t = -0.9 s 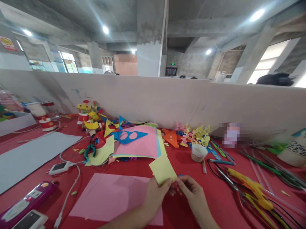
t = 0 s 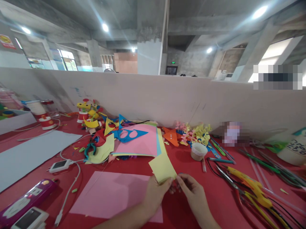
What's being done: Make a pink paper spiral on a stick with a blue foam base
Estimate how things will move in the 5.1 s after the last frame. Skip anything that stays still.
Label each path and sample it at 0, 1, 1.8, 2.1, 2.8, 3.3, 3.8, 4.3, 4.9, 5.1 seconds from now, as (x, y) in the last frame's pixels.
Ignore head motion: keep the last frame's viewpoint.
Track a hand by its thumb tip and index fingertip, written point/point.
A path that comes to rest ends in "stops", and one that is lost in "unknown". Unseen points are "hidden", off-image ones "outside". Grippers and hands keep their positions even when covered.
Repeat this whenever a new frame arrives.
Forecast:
right hand: (177, 178)/(176, 180) (178, 178)/(176, 181) (182, 174)/(178, 178) (180, 175)/(177, 177) (179, 174)/(177, 177) (178, 175)/(177, 175) (178, 175)/(176, 176) (178, 175)/(178, 177) (180, 174)/(179, 178) (181, 173)/(177, 175)

